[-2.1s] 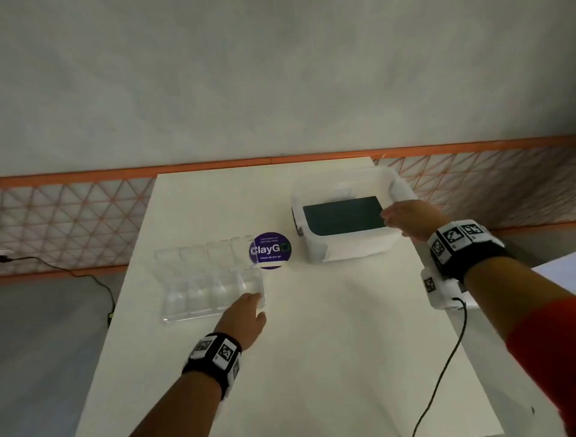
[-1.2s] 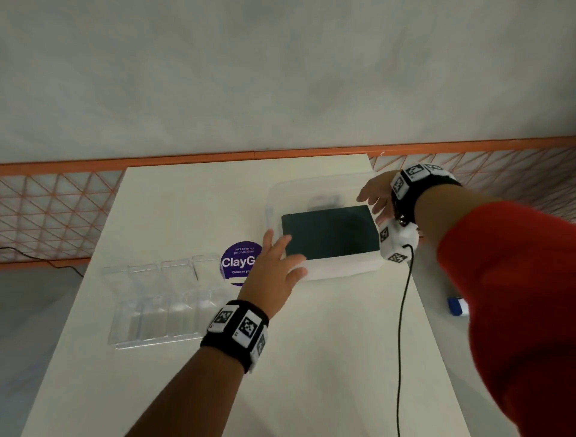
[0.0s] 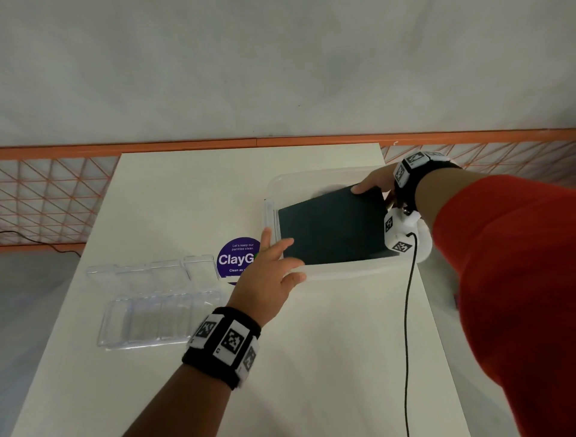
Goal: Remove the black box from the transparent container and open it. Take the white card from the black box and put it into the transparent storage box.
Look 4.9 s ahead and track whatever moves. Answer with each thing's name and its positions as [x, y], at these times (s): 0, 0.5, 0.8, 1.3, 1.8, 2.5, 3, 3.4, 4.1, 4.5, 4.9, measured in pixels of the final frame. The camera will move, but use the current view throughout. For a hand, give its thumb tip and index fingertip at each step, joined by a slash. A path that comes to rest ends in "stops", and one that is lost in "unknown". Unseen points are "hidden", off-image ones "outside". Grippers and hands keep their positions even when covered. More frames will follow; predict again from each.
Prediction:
black hinged box: [335, 227] [329, 223] [351, 202] [326, 292] [317, 382] [321, 377] [322, 390] [328, 381] [327, 378] [331, 355] [330, 349]
left hand: [302, 270]/[306, 263] [300, 271]/[303, 266] [301, 273]/[293, 248] [231, 316]/[241, 287] [261, 418]/[253, 375] [263, 383]/[257, 383] [245, 393]/[252, 371] [258, 375]/[263, 338] [275, 396]/[267, 370] [283, 372]/[277, 353] [264, 336]/[259, 324]
right hand: [353, 194]/[371, 197] [337, 191]/[358, 197] [371, 156]/[388, 163] [391, 260]/[389, 252] [360, 360]/[361, 359] [369, 361]/[364, 356] [405, 347]/[395, 361] [401, 349]/[392, 339] [398, 388]/[389, 382] [400, 358]/[391, 347] [387, 346]/[388, 346]

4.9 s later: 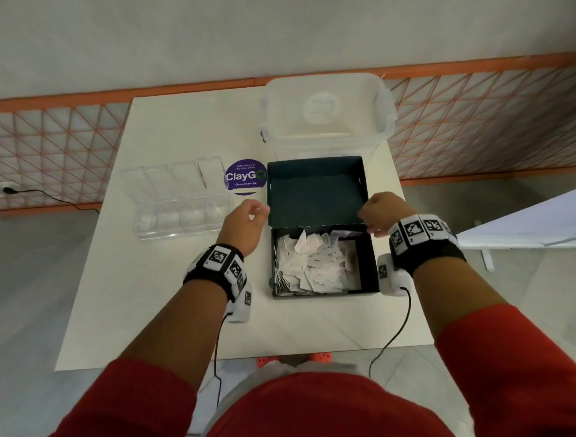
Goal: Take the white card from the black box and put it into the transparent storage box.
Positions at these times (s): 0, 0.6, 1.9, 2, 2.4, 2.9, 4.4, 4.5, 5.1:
clear compartment storage box: [180, 201] [180, 201] [197, 216] stops
bunch of white cards: [319, 265] [319, 265] [319, 265] [319, 265] [319, 265] [309, 275] [338, 239] [313, 235] [246, 231]
left hand: [265, 205]/[261, 205] [236, 228]/[234, 214] [246, 274]/[241, 242] [249, 279]/[243, 245] [246, 280]/[245, 246] [252, 279]/[248, 245] [315, 233]/[306, 211] [311, 216]/[304, 201] [244, 205]/[253, 190]
right hand: [364, 214]/[365, 217] [324, 245]/[329, 249] [322, 268]/[338, 253] [322, 271]/[340, 243] [324, 268]/[339, 255] [304, 272]/[328, 255] [340, 236]/[346, 223] [313, 229]/[313, 217] [247, 216]/[243, 205]

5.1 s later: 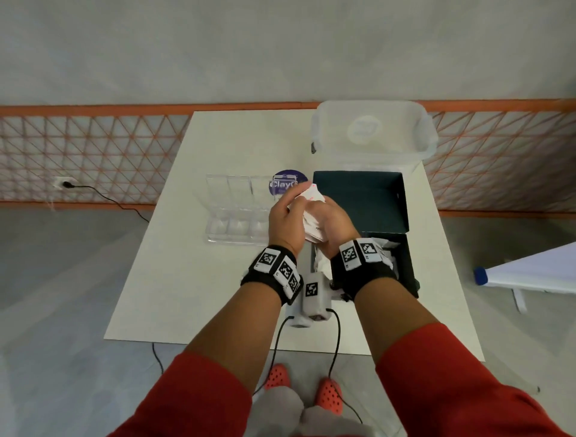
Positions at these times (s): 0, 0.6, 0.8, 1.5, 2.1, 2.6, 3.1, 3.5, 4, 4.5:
bunch of white cards: [312, 213] [304, 200] [295, 208] [292, 214] [302, 215] [292, 215] [284, 221] [292, 220] [296, 216] [278, 209]
white card: hidden hidden hidden [273, 188] [260, 226] [259, 224] [259, 224] hidden hidden hidden
white card: hidden hidden hidden hidden hidden hidden [257, 200] [256, 214] [261, 225] [261, 225]
left hand: [301, 198]/[311, 186] [291, 196]/[285, 190] [283, 192]/[282, 189] [262, 187]/[263, 184] [254, 214]/[260, 215] [272, 194]/[272, 193] [254, 192]/[258, 179] [255, 205]/[255, 200] [263, 205]/[267, 205] [277, 208]/[273, 187]
right hand: [302, 209]/[298, 200] [294, 190]/[296, 182] [283, 201]/[288, 191] [282, 206]/[282, 199] [296, 205]/[296, 200] [284, 205]/[284, 199] [273, 211]/[273, 204] [284, 209]/[285, 202] [288, 204]/[289, 197] [273, 203]/[270, 190]

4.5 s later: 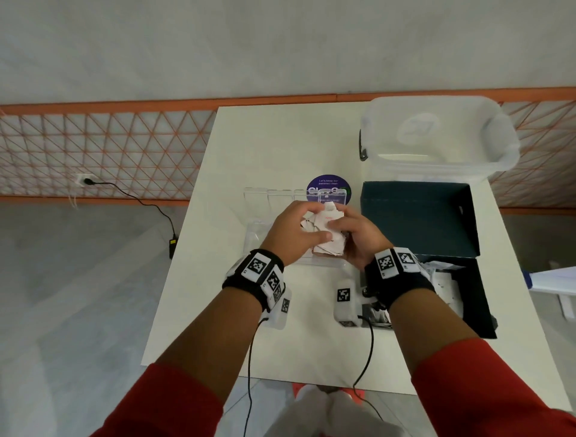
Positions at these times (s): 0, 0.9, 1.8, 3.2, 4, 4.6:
bunch of white cards: [328, 230] [335, 231] [352, 230] [339, 240] [340, 241] [324, 248]
white card: hidden [316, 214] [306, 242] [305, 247] stops
white card: hidden hidden hidden [315, 213] [310, 217] [299, 218]
left hand: [331, 233]/[325, 207] [306, 212]/[307, 202] [301, 229]/[309, 224] [316, 210]/[312, 208] [300, 224]/[308, 212] [293, 219]/[289, 196]
right hand: [325, 226]/[319, 209] [326, 229]/[327, 208] [347, 226]/[350, 208] [331, 238]/[327, 214] [333, 240]/[320, 215] [317, 250]/[306, 227]

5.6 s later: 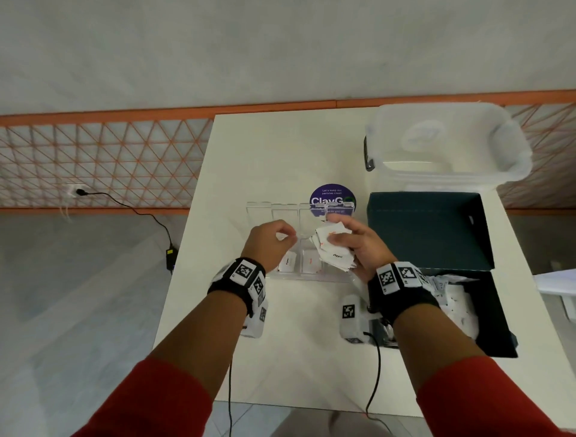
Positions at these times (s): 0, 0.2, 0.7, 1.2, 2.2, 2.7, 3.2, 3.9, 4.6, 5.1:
bunch of white cards: [333, 246] [332, 242] [333, 247] [342, 247] [357, 243] [352, 245] [335, 246] [323, 242] [329, 240] [331, 243]
white card: hidden hidden hidden [323, 234] [314, 258] [312, 262] stops
left hand: [294, 233]/[295, 234] [326, 234]/[313, 232] [329, 246]/[320, 225] [320, 230]/[319, 225] [311, 257]/[309, 254] [326, 225]/[325, 233] [316, 232]/[309, 229] [297, 239]/[296, 243] [280, 255]/[269, 246] [287, 256]/[298, 251]
right hand: [326, 239]/[325, 218] [326, 233]/[325, 215] [327, 246]/[323, 222] [333, 243]/[332, 220] [347, 240]/[353, 213] [343, 243]/[348, 217] [327, 241]/[333, 216] [317, 237]/[325, 209] [322, 233]/[333, 210] [324, 236]/[333, 212]

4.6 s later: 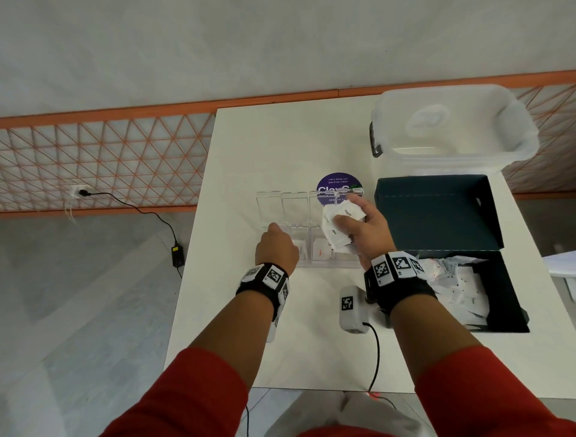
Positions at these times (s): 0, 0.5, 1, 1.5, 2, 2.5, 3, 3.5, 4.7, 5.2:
bunch of white cards: [340, 225] [343, 228] [348, 230] [347, 228] [347, 230] [350, 228] [339, 234] [341, 231] [336, 233] [325, 232]
white card: hidden hidden hidden hidden hidden hidden hidden [299, 212] [279, 237] hidden
left hand: [291, 244]/[279, 235] [297, 244]/[308, 239] [306, 244]/[304, 244] [312, 246]/[307, 248] [311, 239]/[300, 246] [304, 236]/[302, 245] [337, 216]/[329, 203] [292, 206]/[290, 195] [276, 244]/[276, 246] [299, 215]/[298, 218]
right hand: [333, 219]/[343, 196] [335, 222]/[343, 198] [341, 224]/[350, 201] [340, 223]/[349, 200] [340, 224]/[348, 202] [343, 222]/[350, 198] [327, 236]/[329, 204] [331, 228]/[337, 205] [326, 230]/[331, 208] [319, 228]/[320, 210]

